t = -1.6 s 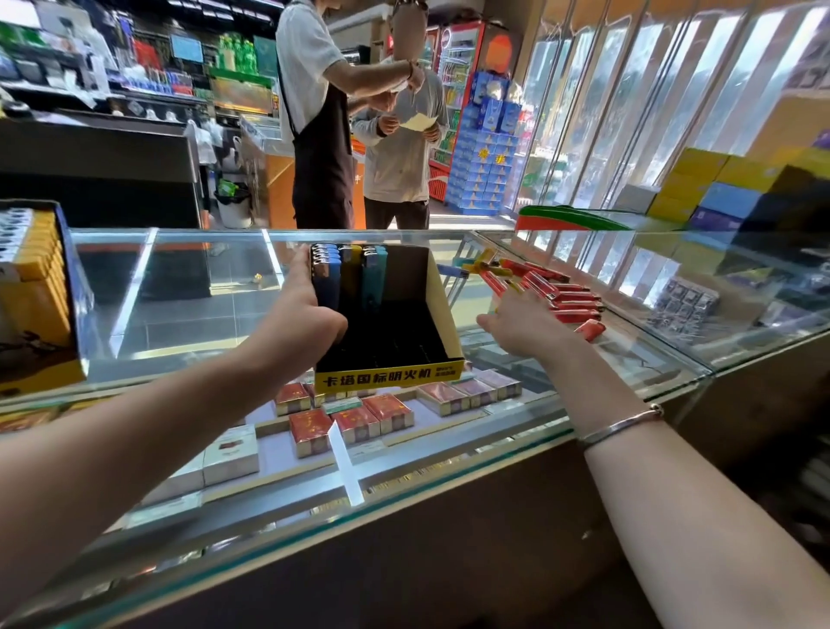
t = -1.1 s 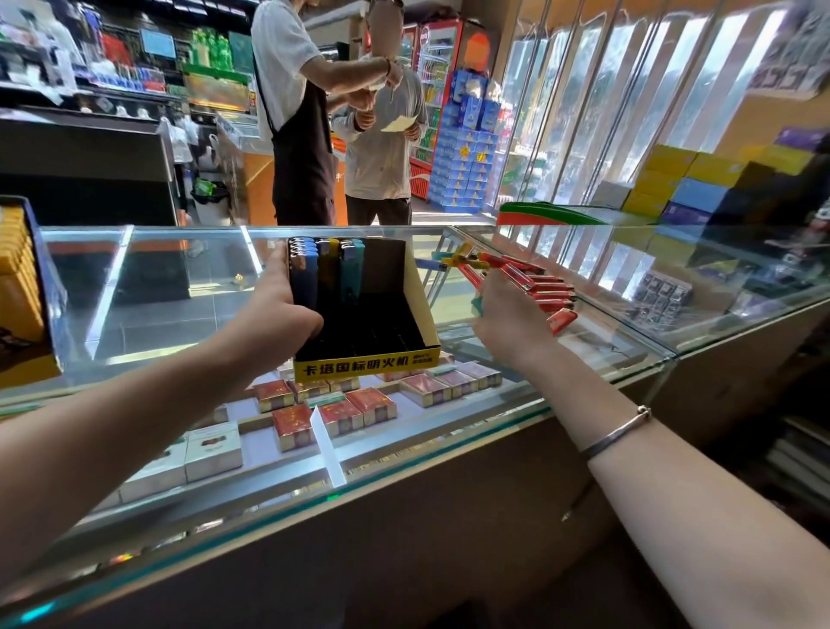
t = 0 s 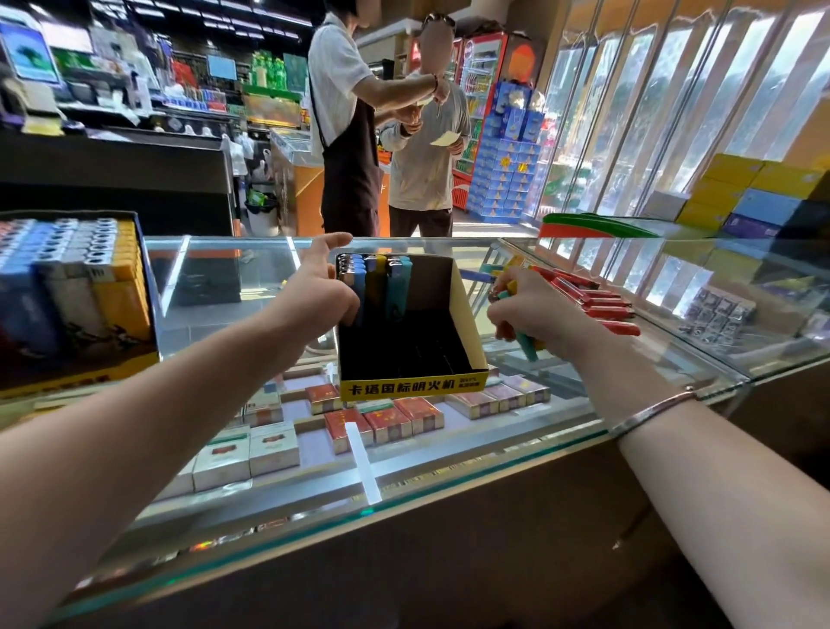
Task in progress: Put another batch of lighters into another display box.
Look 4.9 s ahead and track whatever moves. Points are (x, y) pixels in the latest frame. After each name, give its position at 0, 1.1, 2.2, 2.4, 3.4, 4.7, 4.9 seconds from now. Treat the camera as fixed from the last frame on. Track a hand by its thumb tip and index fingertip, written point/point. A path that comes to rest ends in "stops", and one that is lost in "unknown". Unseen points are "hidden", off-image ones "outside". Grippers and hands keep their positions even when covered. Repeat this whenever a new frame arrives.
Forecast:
yellow and black lighter display box: (406, 331) (376, 324) stops
red lighter: hidden (387, 259) (382, 277) (382, 280) hidden (384, 269) (384, 269)
teal lighter: (520, 332) (420, 263) (446, 266) (446, 266) (383, 233) (359, 289) (367, 281)
yellow lighter: (511, 289) (414, 225) (458, 250) (457, 252) (400, 244) (419, 257) (419, 257)
left hand: (345, 316)/(355, 239) (371, 224)/(375, 222) (386, 252)/(393, 245) (385, 258)/(388, 253) (386, 245)/(379, 221) (398, 280)/(359, 260) (390, 266)/(366, 236)
right hand: (486, 320)/(487, 294) (356, 235)/(378, 213) (423, 206)/(432, 216) (423, 205)/(432, 215) (384, 216)/(388, 197) (416, 219)/(414, 204) (417, 219)/(412, 204)

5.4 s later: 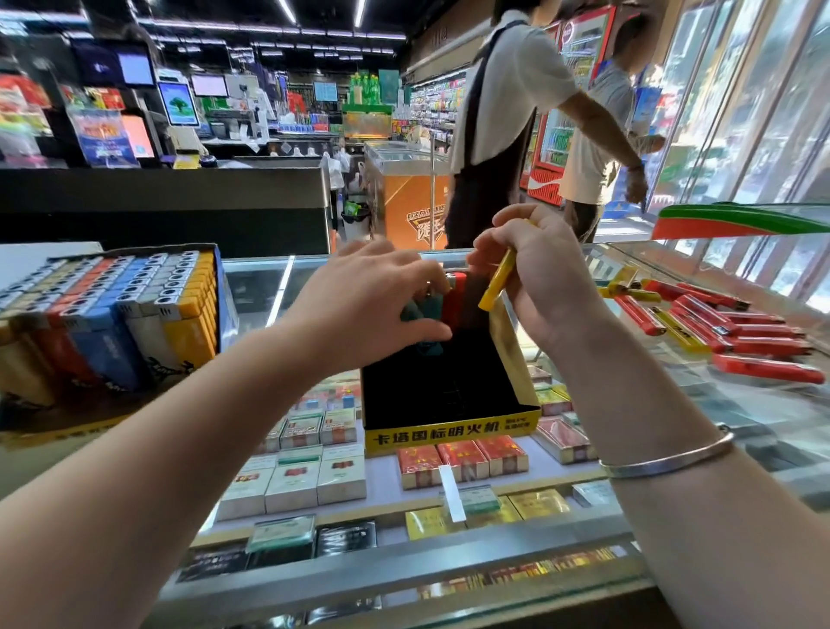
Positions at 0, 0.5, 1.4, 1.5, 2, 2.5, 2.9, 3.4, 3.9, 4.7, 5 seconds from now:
yellow and black lighter display box: (444, 370) (444, 370) (444, 370) (444, 370) (444, 370) (444, 370) (444, 370) (444, 370) (444, 370) (484, 357) (486, 358)
teal lighter: (424, 320) (433, 317) (427, 320) (459, 311) stops
yellow lighter: (498, 279) (496, 279) (489, 264) (486, 259) (426, 265) (383, 255) (385, 279) (400, 305) (406, 303) (435, 307) (435, 307)
left hand: (461, 328)/(450, 286) (429, 296)/(438, 278) (438, 290)/(451, 278) (451, 284)/(452, 269) (466, 269)/(472, 235) (424, 262)/(429, 240) (424, 282)/(415, 239) (412, 284)/(421, 265) (413, 288)/(416, 270) (454, 345)/(452, 252) (454, 340)/(453, 256)
right hand: (493, 231)/(490, 217) (492, 232)/(487, 218) (478, 218)/(482, 220) (477, 209)/(479, 219) (456, 192)/(419, 218) (481, 194)/(460, 203) (491, 202)/(466, 223) (484, 203)/(459, 232) (501, 207)/(478, 230) (669, 322)/(681, 321) (672, 328)/(671, 337)

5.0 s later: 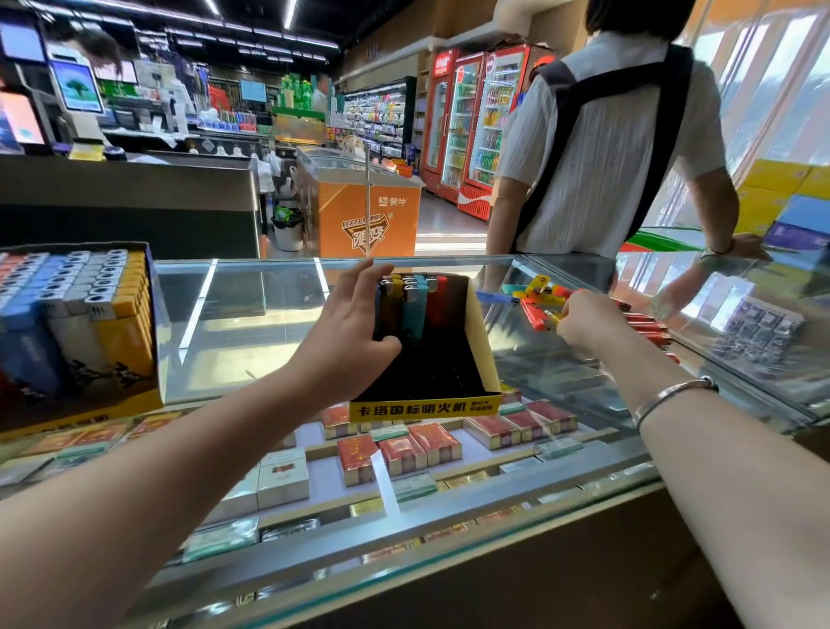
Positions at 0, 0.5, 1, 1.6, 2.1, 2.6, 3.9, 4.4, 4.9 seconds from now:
yellow and black lighter display box: (423, 350) (421, 348) (422, 346) (409, 345) (407, 342) (391, 352) stops
blue lighter: (495, 298) (495, 298) (495, 298) (483, 277) (470, 255) (408, 250) (340, 315) (338, 314) hidden
red lighter: hidden (525, 315) (533, 278) (467, 291) (488, 231) (451, 228) (426, 248) (425, 247) (420, 233)
yellow lighter: hidden hidden (519, 296) hidden hidden (453, 274) (439, 287) (440, 288) (435, 263)
left hand: (394, 337)/(392, 261) (393, 337)/(393, 264) (386, 326)/(391, 269) (368, 315)/(373, 261) (369, 314)/(370, 260) (389, 293)/(380, 241) (350, 301)/(350, 287) (352, 304)/(344, 298) (401, 274)/(398, 253)
right hand: (574, 325)/(573, 333) (532, 295)/(544, 304) (532, 297)/(535, 296) (473, 303)/(471, 297) (457, 240)/(468, 235) (410, 228)/(420, 222) (386, 243)/(393, 242) (384, 246)/(390, 245) (413, 194)/(395, 227)

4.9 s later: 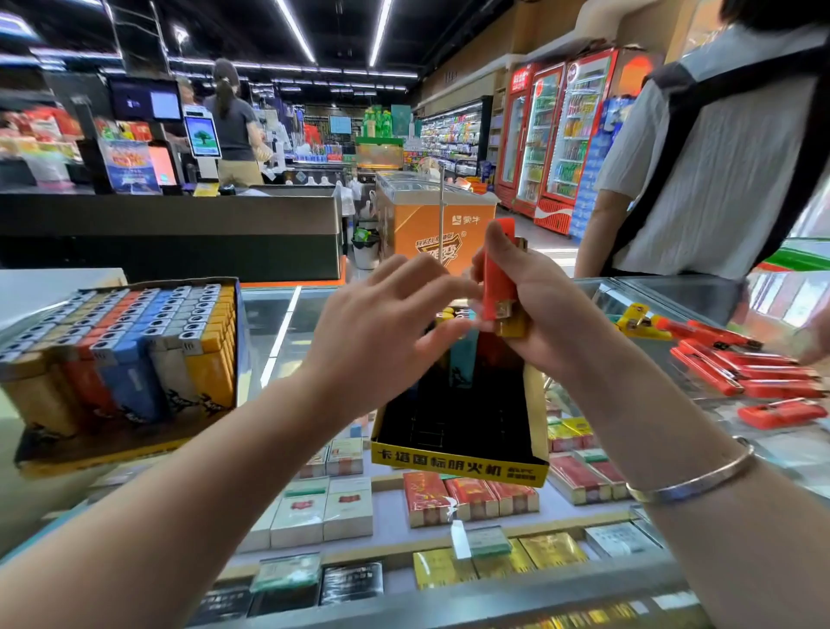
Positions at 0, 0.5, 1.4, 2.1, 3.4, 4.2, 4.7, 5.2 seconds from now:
red lighter: (498, 270) (455, 292) (458, 367) (493, 348) (474, 349) stops
yellow lighter: (514, 301) (480, 330) (545, 277) (542, 276) (476, 277) (418, 314) (420, 346) (421, 355)
left hand: (475, 315)/(472, 291) (471, 310)/(478, 290) (476, 376)/(491, 358) (494, 334)/(500, 314) (491, 307)/(478, 273) (432, 300)/(447, 277) (438, 326)/(436, 306) (445, 331)/(439, 313)
right hand: (490, 228)/(470, 262) (450, 240)/(420, 273) (529, 226)/(522, 250) (527, 225)/(521, 253) (464, 289)/(477, 265) (476, 282)/(475, 273) (465, 299)/(461, 301) (457, 305)/(452, 309)

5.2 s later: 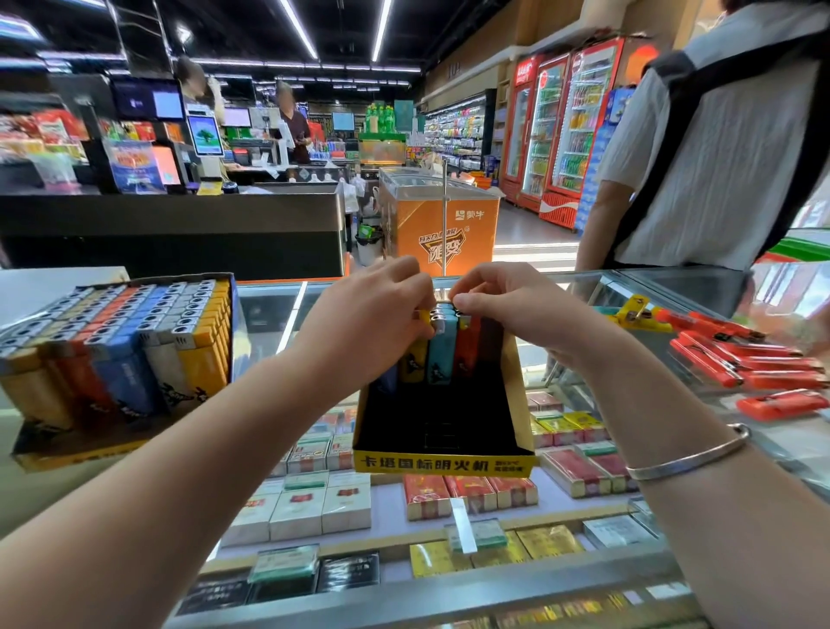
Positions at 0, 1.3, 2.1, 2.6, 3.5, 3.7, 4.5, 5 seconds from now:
yellow and black lighter display box: (441, 390) (430, 385) (511, 393) (507, 389) (510, 389) (510, 390) (465, 388) (460, 394)
yellow lighter: (415, 348) (432, 353) stops
red lighter: hidden hidden hidden hidden (721, 346) (696, 328) (549, 300) (481, 282)
red lighter: hidden hidden hidden hidden hidden hidden (574, 268) (537, 254)
bunch of red lighters: hidden hidden hidden (732, 382) (737, 344) (711, 328) (576, 303) (535, 293)
left hand: (438, 323)/(431, 305) (418, 336)/(430, 314) (454, 396)/(472, 281) (462, 393)/(448, 291) (449, 389)/(458, 289) (441, 388)/(461, 288) (401, 387)/(437, 299) (460, 292)/(459, 269)
right hand: (450, 297)/(445, 301) (455, 299)/(449, 301) (727, 361)/(709, 366) (738, 394)/(726, 399) (735, 362)/(740, 362) (683, 341)/(704, 336) (538, 287)/(547, 270) (491, 264)/(509, 256)

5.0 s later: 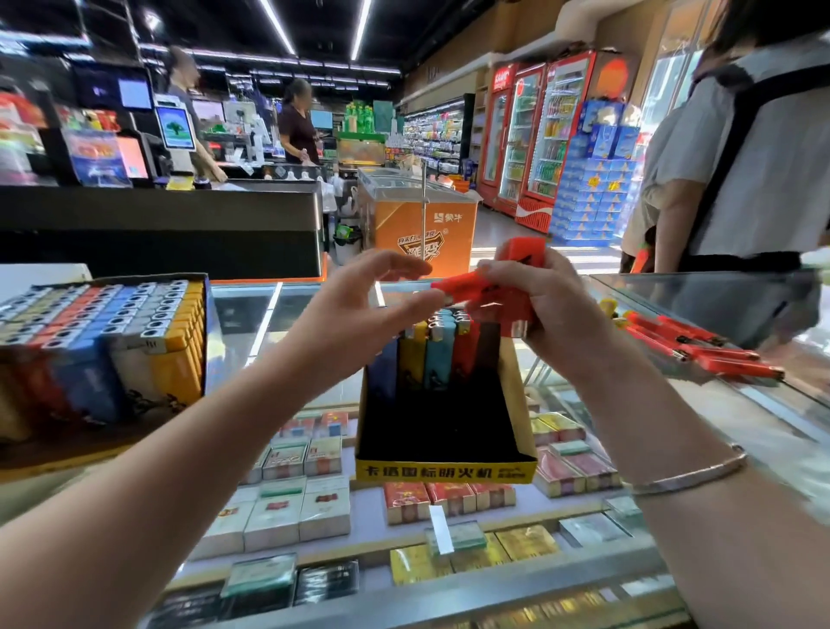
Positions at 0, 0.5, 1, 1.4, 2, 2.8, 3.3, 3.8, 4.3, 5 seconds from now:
red lighter: (464, 287) (449, 290) (472, 343) (468, 355) (468, 356) (471, 349) (467, 353) (467, 353) hidden hidden
red lighter: (519, 259) (554, 258) (535, 274) (530, 277) (522, 283) (541, 282) (496, 290) (464, 255) (471, 357) (472, 356)
bunch of red lighters: (516, 298) (538, 292) (529, 305) (524, 312) (519, 317) (543, 306) (526, 300) (547, 300) (541, 307) (534, 301)
left hand: (444, 296)/(442, 274) (422, 287)/(432, 251) (466, 318)/(480, 297) (483, 320)/(498, 310) (480, 319)/(494, 309) (473, 338)/(492, 303) (502, 325)/(485, 275) (434, 248)/(434, 223) (479, 328)/(492, 307) (476, 339)/(494, 317)
right hand: (474, 269)/(491, 261) (509, 257)/(519, 255) (504, 281)/(507, 279) (500, 280)/(501, 278) (492, 292)/(496, 286) (512, 250)/(522, 281) (483, 258)/(491, 274) (527, 222)/(528, 258) (515, 248)/(512, 277) (535, 233)/(514, 276)

